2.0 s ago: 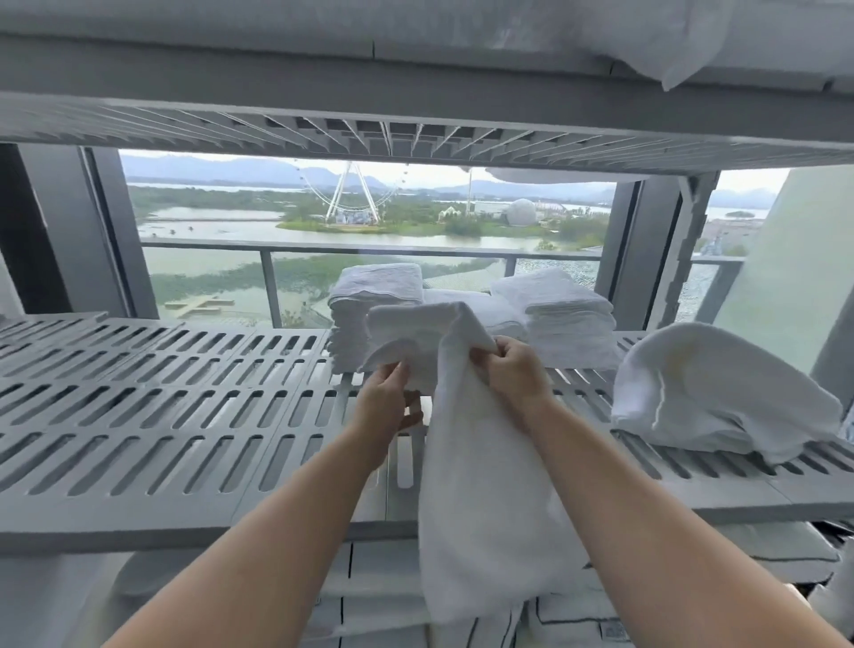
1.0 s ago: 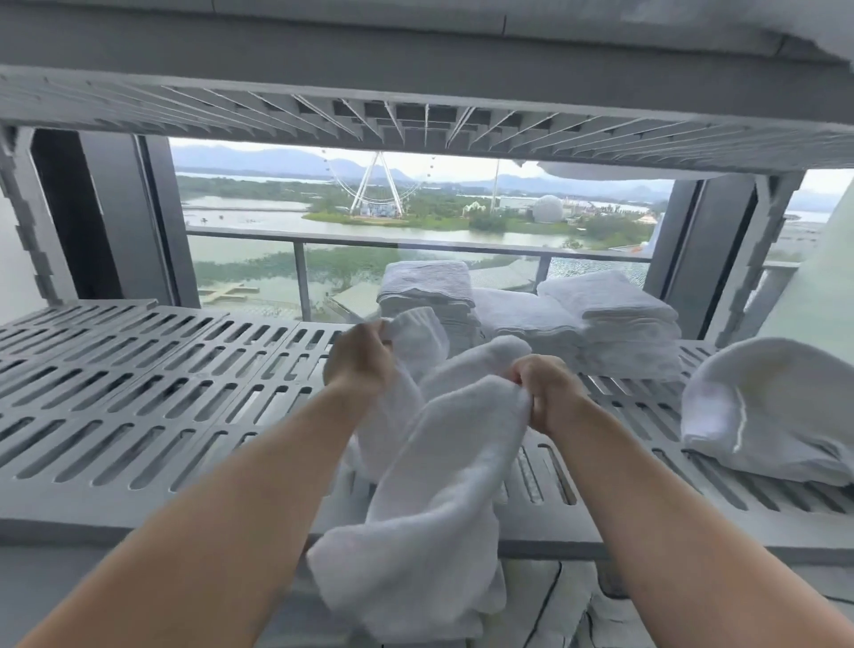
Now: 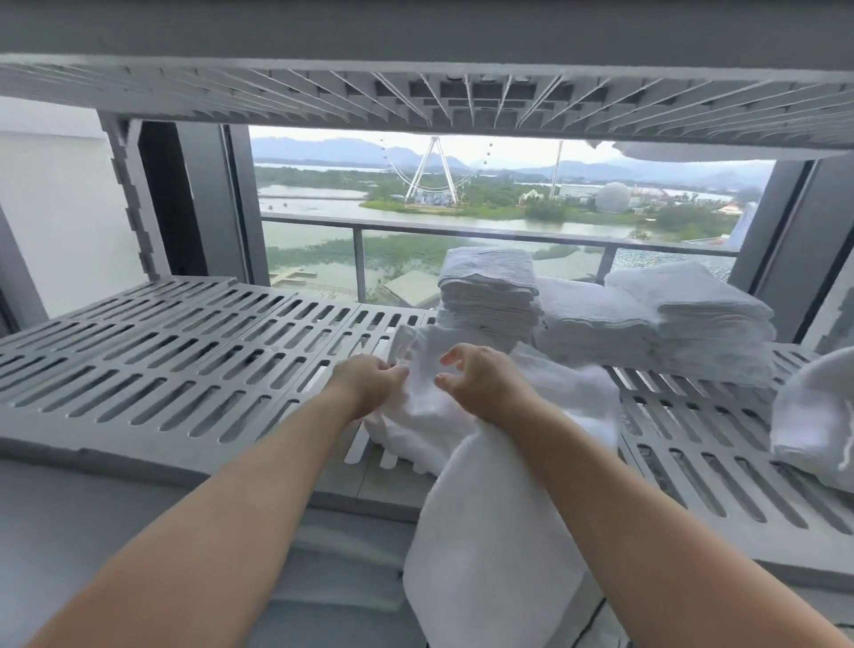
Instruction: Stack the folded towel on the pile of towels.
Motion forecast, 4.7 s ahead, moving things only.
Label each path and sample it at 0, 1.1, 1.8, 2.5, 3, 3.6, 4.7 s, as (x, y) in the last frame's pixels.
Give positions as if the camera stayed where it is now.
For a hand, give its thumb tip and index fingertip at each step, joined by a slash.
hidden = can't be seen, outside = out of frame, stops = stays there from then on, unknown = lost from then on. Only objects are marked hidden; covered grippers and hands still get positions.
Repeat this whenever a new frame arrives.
white towel: (487, 474) (428, 462) (417, 478) (401, 476) (427, 457) (433, 441) (423, 450)
left hand: (402, 364)/(386, 393) (378, 334)/(373, 332) (335, 379)/(318, 377) (290, 367)/(302, 363) (362, 350)/(358, 346) (404, 343)/(395, 347) (402, 315)/(383, 353)
right hand: (437, 373)/(445, 365) (475, 298)/(469, 317) (412, 383)/(416, 382) (407, 382)/(408, 383) (482, 341)/(484, 327) (464, 342)/(471, 343) (446, 349)/(439, 340)

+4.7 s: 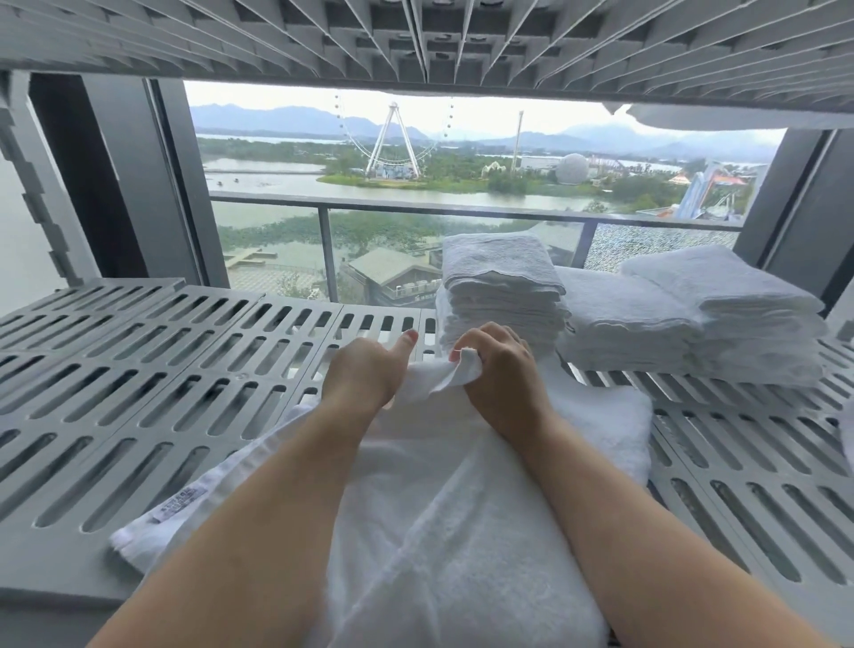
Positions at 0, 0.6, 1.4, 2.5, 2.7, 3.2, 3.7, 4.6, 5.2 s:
white towel: (447, 501) (451, 473) (446, 468) (448, 488) (448, 478) (440, 475) (421, 477) (385, 499) (390, 502)
left hand: (406, 328)/(384, 376) (444, 292)/(445, 305) (462, 292)/(471, 294) (462, 308)/(477, 298) (456, 305)/(470, 298) (417, 331)/(378, 353) (387, 368)/(363, 394) (350, 349)/(347, 377) (347, 376)/(324, 382)
right hand: (465, 370)/(456, 359) (460, 333)/(479, 331) (477, 271)/(474, 290) (476, 287)/(482, 277) (473, 283)/(467, 287) (504, 268)/(502, 266) (508, 272)/(508, 274) (380, 359)/(352, 349) (374, 335)/(383, 340)

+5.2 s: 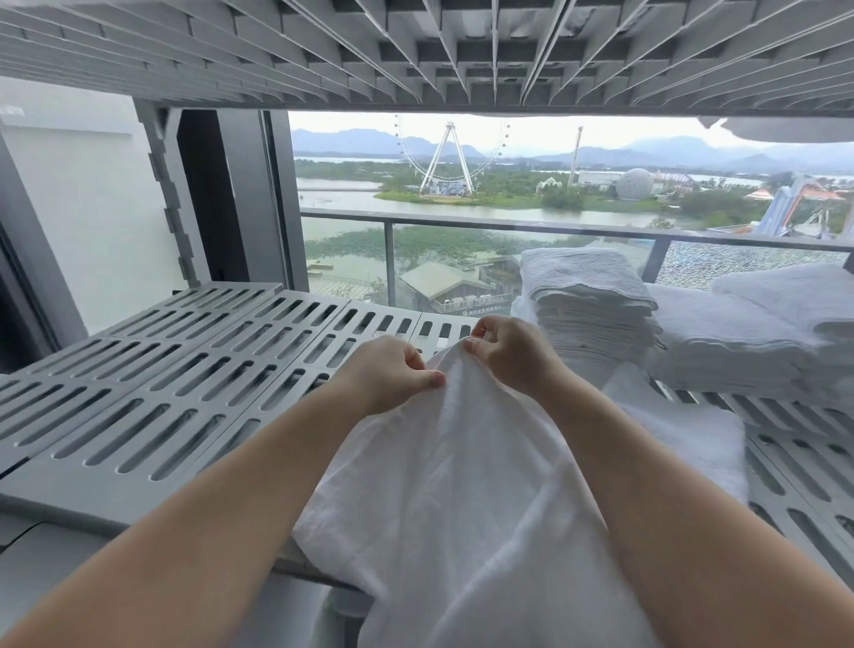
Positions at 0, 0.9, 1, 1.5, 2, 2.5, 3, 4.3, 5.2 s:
white towel: (480, 501) (469, 489) (465, 489) (473, 490) (476, 481) (474, 466) (471, 458) (487, 442) (474, 452)
left hand: (444, 377)/(421, 381) (401, 346)/(394, 356) (398, 355)/(389, 357) (381, 380)/(378, 374) (388, 370)/(369, 383) (376, 369)/(366, 370) (357, 363)/(348, 372) (420, 340)/(420, 342) (422, 341)/(417, 335)
right hand: (466, 340)/(474, 346) (472, 326)/(478, 331) (473, 328)/(478, 334) (476, 330)/(481, 335) (487, 301)/(501, 291) (582, 301)/(569, 272) (589, 282)/(577, 278) (573, 280)/(558, 284) (587, 288)/(573, 287)

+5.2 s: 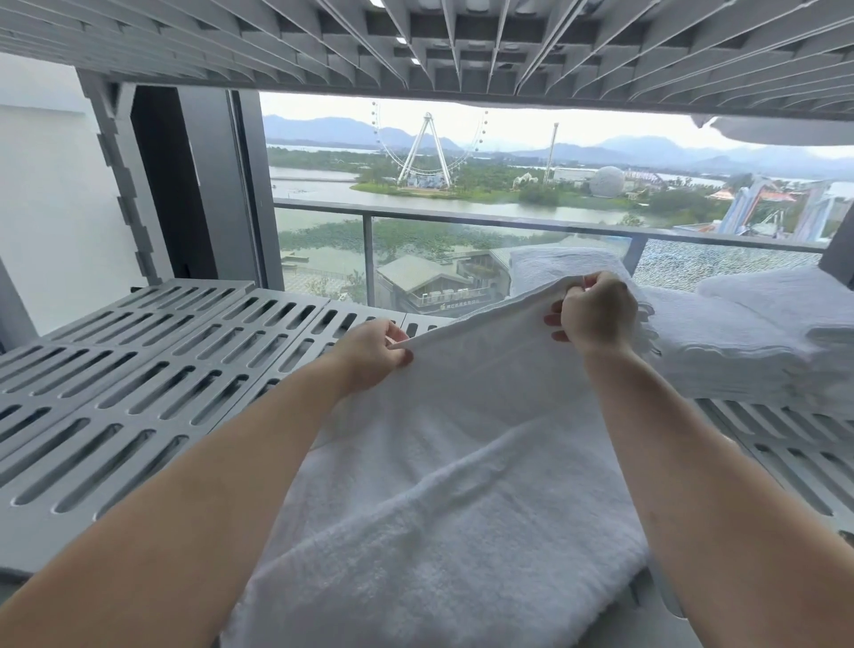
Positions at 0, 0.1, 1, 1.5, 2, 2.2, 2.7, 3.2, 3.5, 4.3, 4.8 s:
white towel: (467, 468) (466, 465) (450, 472) (411, 478) (423, 480) (428, 488) (424, 495) (428, 513) (422, 518) (403, 506) (400, 512)
left hand: (410, 349)/(404, 341) (412, 356)/(408, 350) (380, 360)/(355, 375) (346, 366)/(322, 375) (354, 366)/(377, 356) (407, 400)/(406, 369) (409, 397)/(402, 365) (457, 442)/(460, 430) (452, 447)/(442, 455) (295, 396)/(263, 390) (285, 408)/(275, 408)
right hand: (584, 293)/(570, 291) (584, 292)/(572, 289) (510, 293)/(501, 288) (464, 333)/(461, 330) (432, 350)/(424, 328) (415, 360)/(418, 348) (416, 372)/(427, 350) (513, 390)/(496, 393) (545, 377)/(537, 377) (418, 356)/(389, 349) (403, 367)/(372, 360)

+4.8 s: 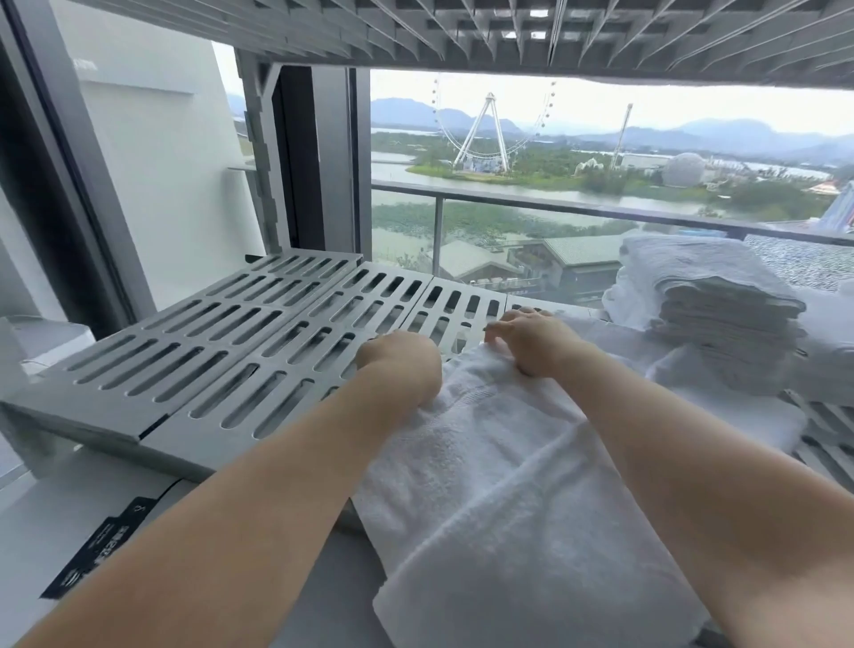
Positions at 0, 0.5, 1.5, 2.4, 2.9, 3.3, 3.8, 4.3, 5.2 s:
white towel: (520, 481) (515, 463) (591, 495) (538, 468) (536, 466) (552, 484) (645, 504) (629, 528) (703, 491)
left hand: (421, 372)/(410, 372) (437, 298)/(424, 296) (625, 522)/(555, 521) (766, 492)/(699, 400) (682, 446)/(664, 399) (735, 497)/(677, 422) (821, 541)/(849, 530) (797, 536)/(804, 498) outside
right hand: (520, 345)/(487, 336) (564, 318)/(548, 306) (730, 386)/(704, 367) (774, 435)/(733, 410) (790, 452)/(757, 450) (795, 456)/(766, 453) outside outside outside

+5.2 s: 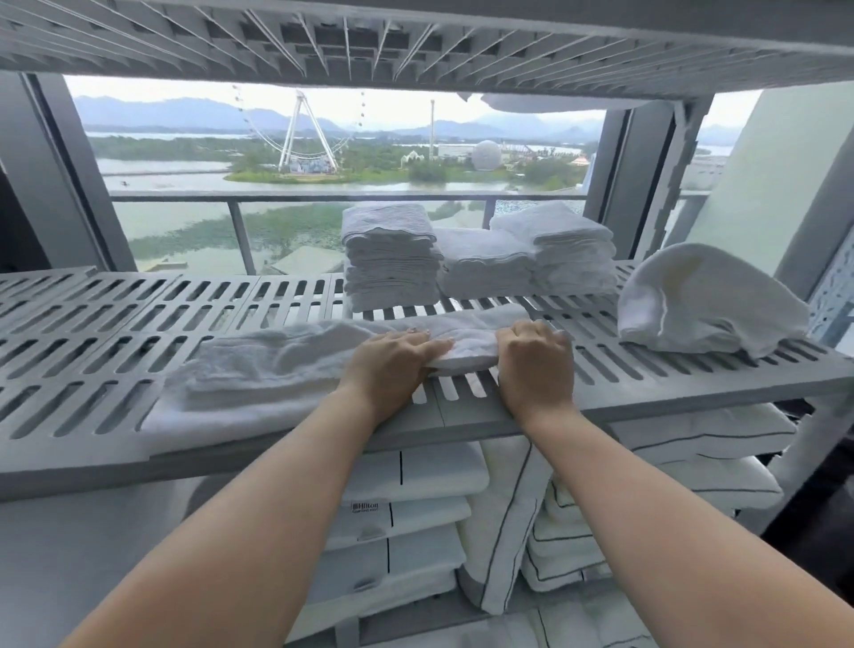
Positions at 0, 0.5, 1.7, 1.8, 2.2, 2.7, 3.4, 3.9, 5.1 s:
white towel: (347, 367) (399, 362) (390, 355) (391, 352) (379, 350) (376, 348) (375, 349) (374, 343) (380, 361)
left hand: (433, 355)/(451, 334) (395, 365)/(399, 347) (234, 297)/(228, 290) (227, 329)/(216, 314) (234, 333)/(237, 339) (248, 316)/(230, 332) (236, 305)/(244, 317) (238, 321)/(233, 321) (220, 333)/(228, 333)
right hand: (527, 355)/(511, 354) (470, 379)/(467, 353) (302, 279)/(306, 298) (310, 274)/(315, 295) (327, 257)/(326, 278) (294, 268)/(307, 294) (331, 280)/(327, 295) (337, 267)/(331, 283) (228, 366)/(225, 358)

